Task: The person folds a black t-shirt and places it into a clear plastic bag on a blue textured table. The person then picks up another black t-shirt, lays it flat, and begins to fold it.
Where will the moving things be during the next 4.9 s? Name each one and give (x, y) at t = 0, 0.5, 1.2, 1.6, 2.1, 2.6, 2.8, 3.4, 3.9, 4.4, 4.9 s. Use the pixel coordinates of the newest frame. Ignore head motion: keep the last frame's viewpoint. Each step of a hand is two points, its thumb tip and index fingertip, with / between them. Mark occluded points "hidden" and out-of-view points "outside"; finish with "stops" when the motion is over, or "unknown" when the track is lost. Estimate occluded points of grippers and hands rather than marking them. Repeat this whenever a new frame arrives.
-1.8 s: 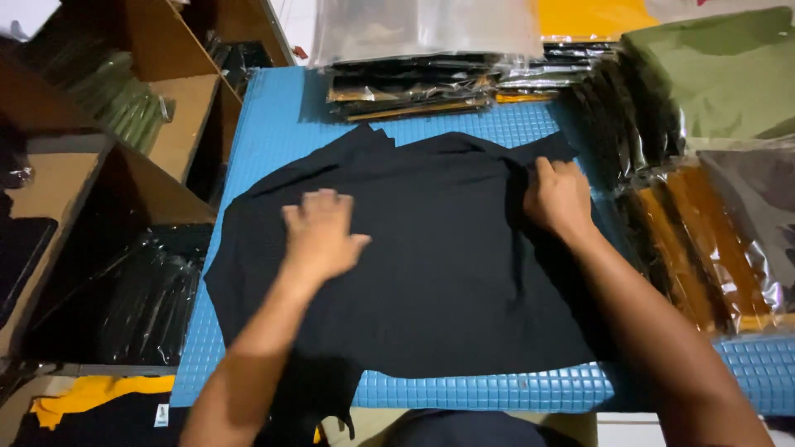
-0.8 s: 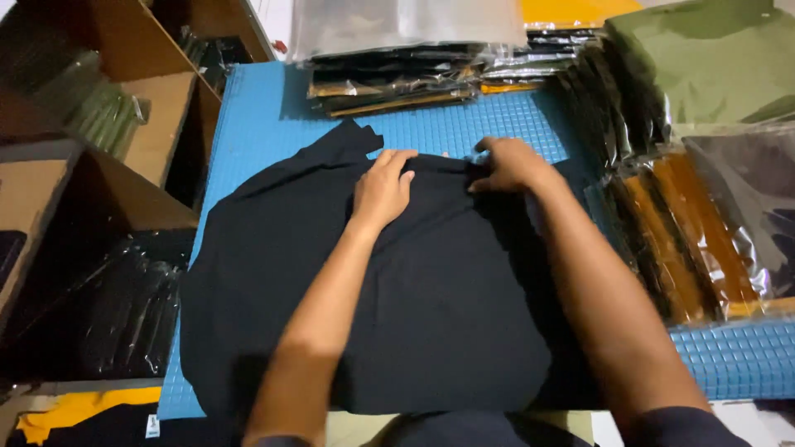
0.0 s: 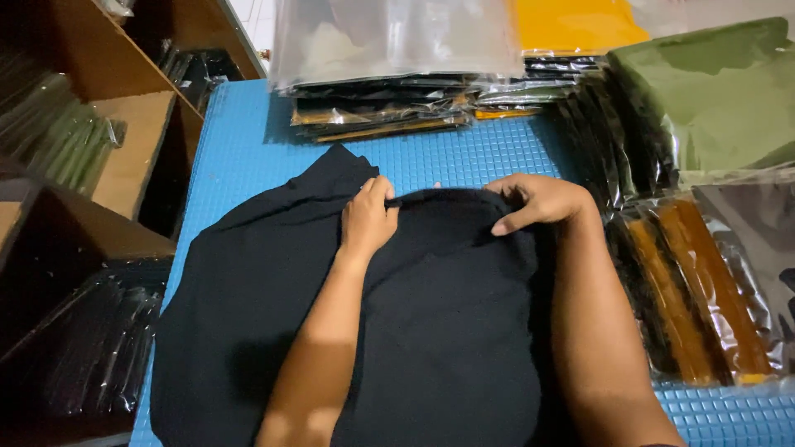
black t-shirt: (379, 317) (374, 316) (370, 308) (379, 306) (374, 300) (385, 294) (382, 294) (381, 297) (377, 289) (382, 287) (376, 279)
left hand: (386, 202)/(386, 202) (362, 203)/(365, 199) (342, 193)/(344, 178) (282, 199)/(264, 187) (218, 186)/(180, 171) (265, 199)/(228, 192) (261, 196)/(228, 190) (266, 201)/(263, 179) (276, 183)/(249, 163) (261, 189)/(249, 180) (257, 193)/(225, 180)
right hand: (488, 236)/(478, 222) (513, 198)/(515, 178) (522, 152)/(529, 139) (354, 173)/(374, 156) (313, 171)/(279, 127) (296, 216)/(291, 184) (289, 209)/(288, 172) (287, 207)/(289, 168) (285, 206)/(284, 167) (289, 202)/(301, 159) (258, 176)/(270, 140)

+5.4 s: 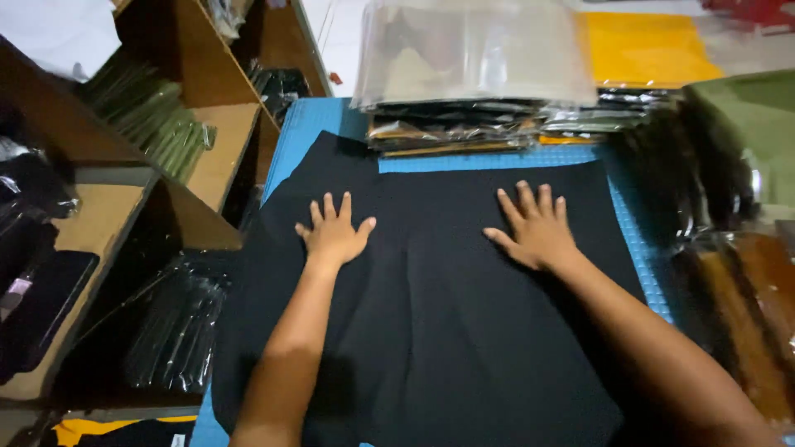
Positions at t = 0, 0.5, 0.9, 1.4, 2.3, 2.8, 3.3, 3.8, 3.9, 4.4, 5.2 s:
black t-shirt: (429, 296) (430, 294) (435, 302) (432, 309) (442, 293) (438, 295) (443, 294) (440, 304) (438, 307) (443, 304) (444, 293)
left hand: (371, 219)/(346, 198) (371, 230)/(342, 208) (365, 238)/(338, 213) (448, 223)/(446, 207) (538, 155)/(544, 151) (552, 189)/(551, 164) (528, 204)/(522, 175) (457, 202)/(445, 180) (441, 222)/(422, 194) (366, 238)/(341, 211) (377, 279)/(358, 247)
right hand: (487, 231)/(502, 194) (513, 206)/(529, 167) (517, 268)/(543, 221) (572, 212)/(611, 205) (584, 224)/(591, 212) (596, 204)/(588, 171) (533, 203)/(531, 175) (549, 203)/(579, 169) (506, 222)/(524, 181) (541, 213)/(570, 177) (530, 263)/(547, 218)

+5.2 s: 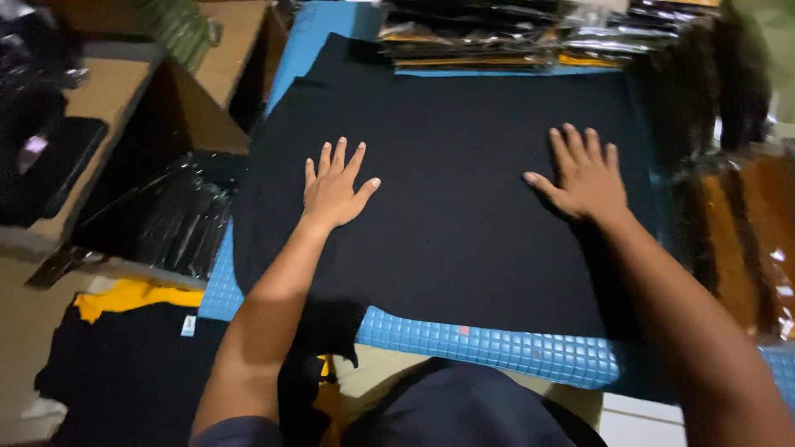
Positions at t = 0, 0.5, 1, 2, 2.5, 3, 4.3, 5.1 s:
left hand: (377, 178)/(361, 147) (284, 188)/(256, 156) (302, 130)/(278, 107) (323, 243)/(298, 210) (265, 263)/(240, 231) (298, 259)/(260, 232) (449, 156)/(455, 120) (318, 140)/(297, 121)
right hand: (529, 174)/(554, 133) (543, 174)/(575, 133) (391, 196)/(405, 147) (389, 193)/(404, 147) (390, 194)/(405, 147) (411, 206)/(430, 150) (449, 157)/(461, 122) (587, 155)/(622, 122)

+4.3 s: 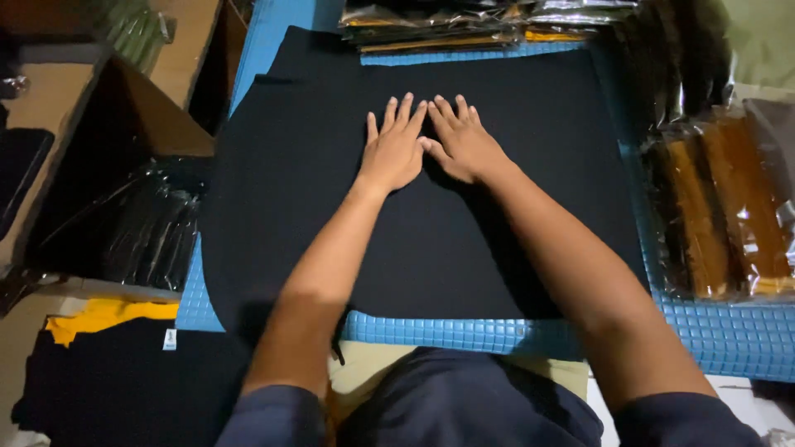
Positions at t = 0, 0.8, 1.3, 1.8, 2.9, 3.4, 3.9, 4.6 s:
black t-shirt: (416, 192) (414, 192) (417, 187) (413, 186) (406, 194) (406, 190) (405, 167) (418, 150)
left hand: (421, 143)/(424, 105) (285, 136)/(261, 118) (334, 251)/(314, 208) (347, 314)/(332, 288) (240, 300)/(216, 314) (216, 310)/(229, 295) (217, 203)/(226, 188) (230, 188)/(231, 185)
right hand: (421, 144)/(431, 107) (558, 132)/(590, 96) (543, 241)/(553, 185) (482, 320)/(481, 289) (355, 311)/(358, 309) (365, 300)/(367, 300) (374, 240)/(356, 242) (371, 207)/(373, 179)

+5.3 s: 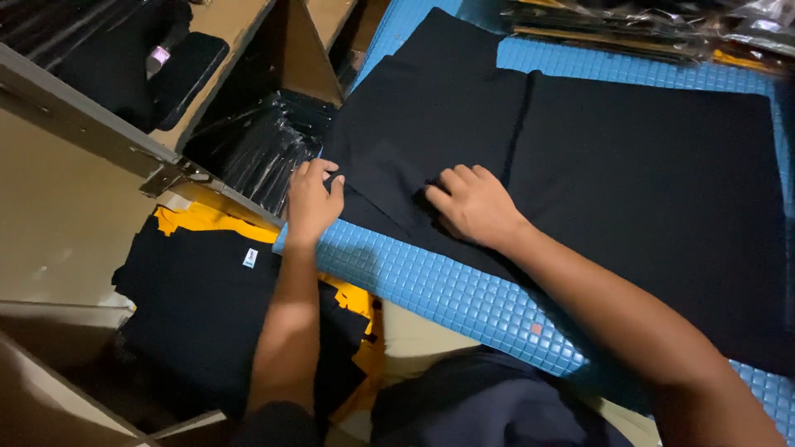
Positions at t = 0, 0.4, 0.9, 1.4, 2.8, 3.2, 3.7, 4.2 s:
black t-shirt: (547, 180) (549, 178) (544, 177) (542, 175) (528, 175) (530, 167) (525, 168) (522, 168)
left hand: (338, 180)/(335, 169) (337, 177)/(335, 171) (338, 177)/(331, 174) (316, 180)/(311, 175) (484, 224)/(471, 207) (480, 183)/(462, 180) (483, 187)/(468, 179) (480, 181)/(464, 180)
right hand: (441, 210)/(430, 191) (459, 165)/(462, 118) (456, 149)/(464, 105) (449, 139)/(434, 112) (724, 334)/(736, 326) (751, 258)/(779, 232) (736, 272)/(753, 238) (737, 272)/(753, 233)

